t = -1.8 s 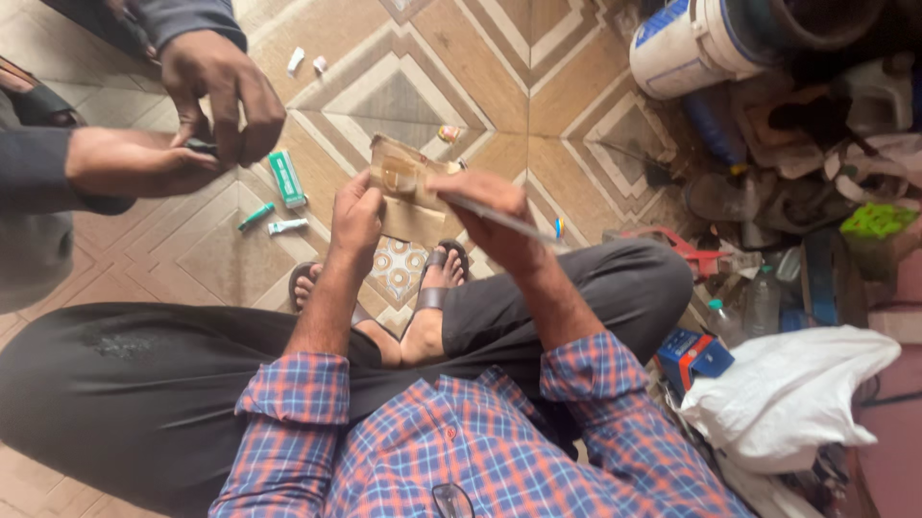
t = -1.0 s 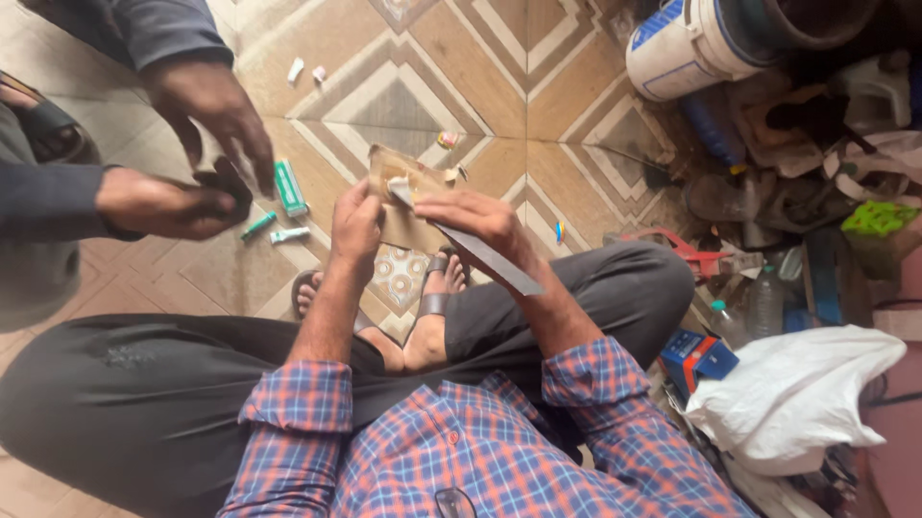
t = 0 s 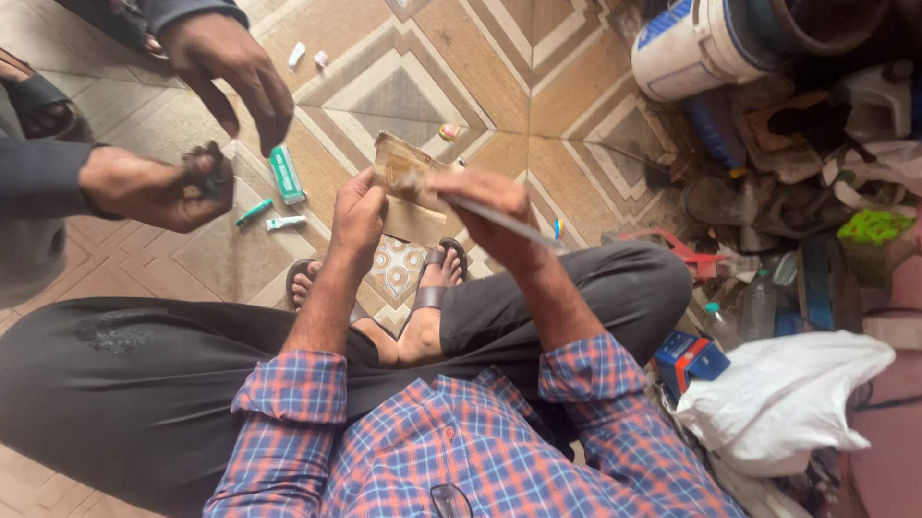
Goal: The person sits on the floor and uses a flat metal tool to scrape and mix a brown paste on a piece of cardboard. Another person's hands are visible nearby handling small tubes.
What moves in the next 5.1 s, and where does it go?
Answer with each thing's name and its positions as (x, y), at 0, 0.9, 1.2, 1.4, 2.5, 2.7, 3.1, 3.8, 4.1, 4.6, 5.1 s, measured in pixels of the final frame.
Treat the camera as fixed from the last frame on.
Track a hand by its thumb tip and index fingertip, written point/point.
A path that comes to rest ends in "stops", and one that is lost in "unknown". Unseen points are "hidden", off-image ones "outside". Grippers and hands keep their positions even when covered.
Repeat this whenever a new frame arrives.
long flat metal blade: (486, 213) (484, 214) (475, 216) (470, 224) (483, 221) (483, 215) (486, 201) (482, 214) (476, 222) (482, 218) (478, 213)

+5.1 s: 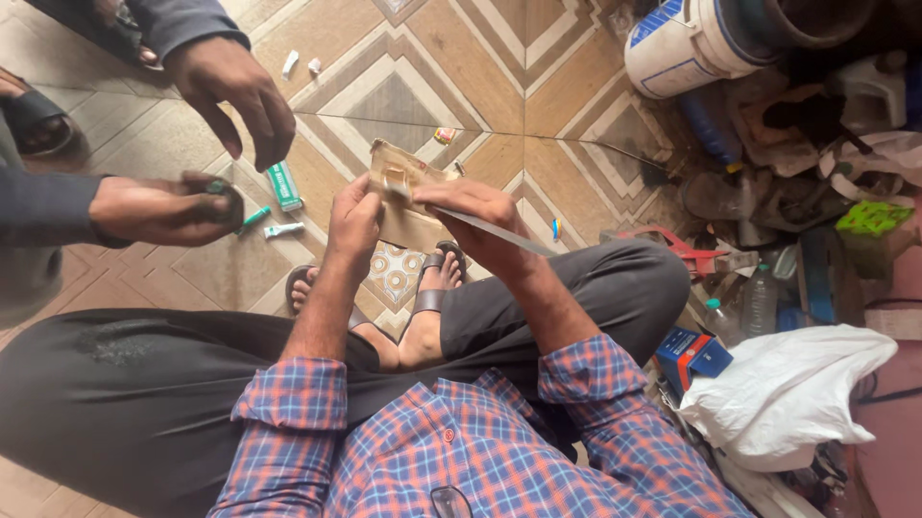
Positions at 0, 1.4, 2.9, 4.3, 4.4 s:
left hand: (380, 195)/(398, 181) (381, 199)/(400, 182) (383, 195)/(402, 180) (378, 186)/(396, 172) (373, 182)/(387, 164)

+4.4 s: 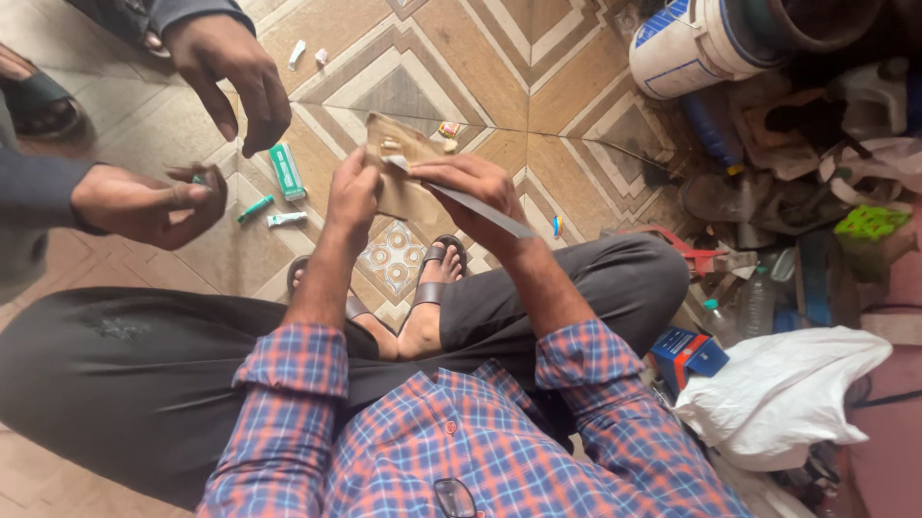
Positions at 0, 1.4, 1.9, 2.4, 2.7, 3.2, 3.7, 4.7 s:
brown cardboard piece with paste: (405, 170) (410, 159) (406, 165) (406, 168) (412, 183) (414, 189) (419, 186) (417, 176)
long flat metal blade: (464, 200) (458, 178) (456, 184) (461, 174) (465, 185) (468, 224) (479, 233) (474, 216)
left hand: (375, 169)/(388, 152) (388, 171)/(393, 147) (384, 172)/(391, 148) (381, 182)/(388, 157) (385, 193)/(390, 167) (390, 199)/(398, 172) (393, 195)/(396, 166) (392, 185)/(397, 155)
right hand: (424, 191)/(415, 174) (419, 165)/(418, 153) (418, 178)/(414, 164) (429, 170)/(426, 158) (431, 183)/(427, 169) (434, 203)/(425, 187) (439, 204)/(429, 188) (432, 193)/(424, 176)

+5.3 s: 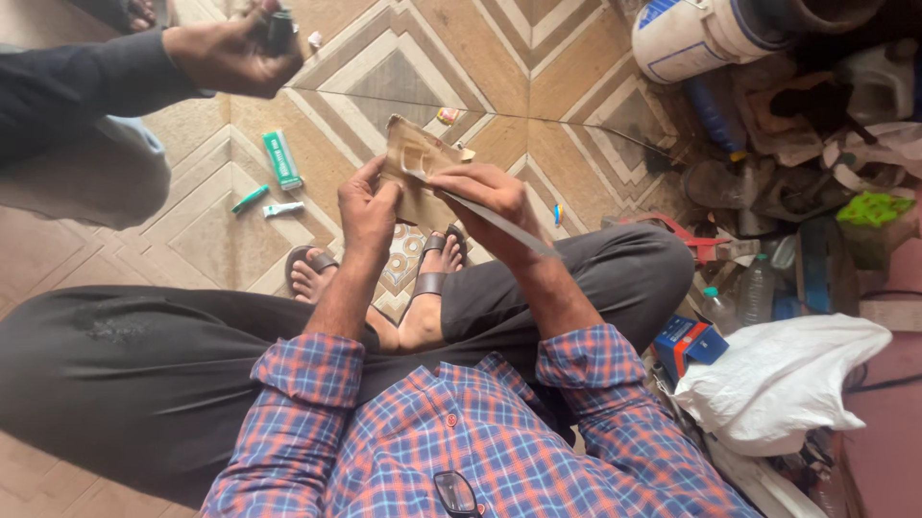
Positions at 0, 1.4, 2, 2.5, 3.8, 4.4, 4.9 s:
long flat metal blade: (483, 213) (498, 189) (490, 207) (486, 209) (488, 203) (489, 201) (495, 207)

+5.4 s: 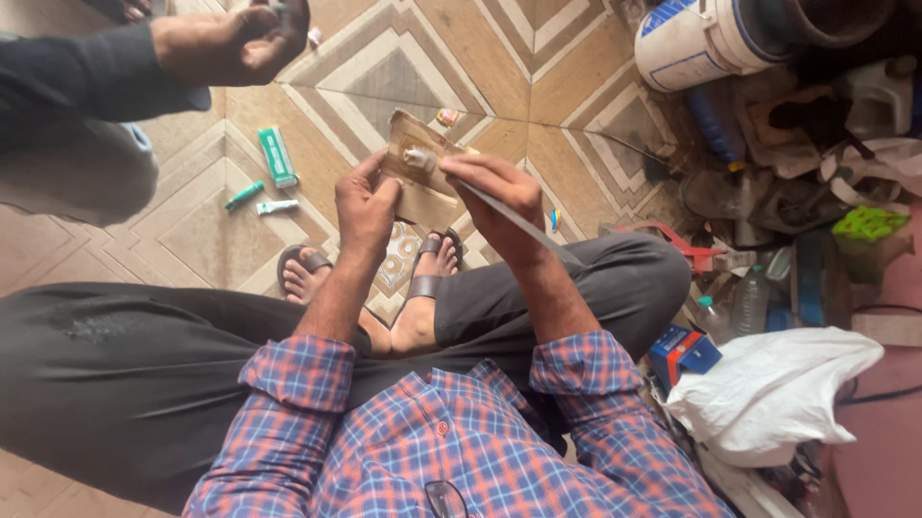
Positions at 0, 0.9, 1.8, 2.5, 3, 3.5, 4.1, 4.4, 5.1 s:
long flat metal blade: (497, 207) (483, 185) (491, 211) (492, 213) (485, 183) (484, 191) (494, 212) (492, 216) (497, 206)

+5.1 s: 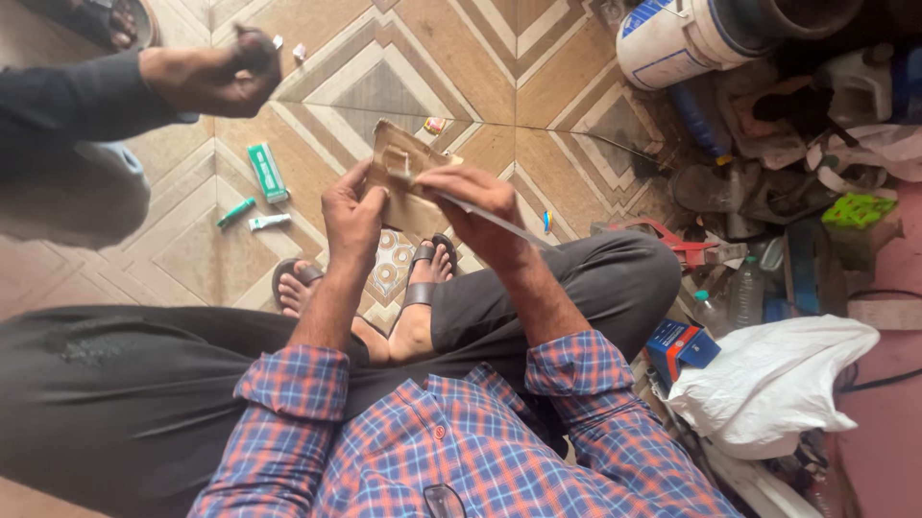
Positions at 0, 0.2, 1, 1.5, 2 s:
brown cardboard piece with paste: (409, 178) (405, 180) (383, 170) (355, 151) (356, 158)
long flat metal blade: (480, 213) (465, 224) (480, 215) (509, 194) (509, 205)
left hand: (379, 185)/(384, 153) (376, 190)/(381, 157) (350, 181)/(350, 147) (336, 173)/(323, 143) (341, 179)/(328, 152)
right hand: (424, 188)/(421, 173) (431, 198)/(417, 181) (433, 194)/(429, 181) (463, 184)/(459, 167) (465, 194)/(458, 178)

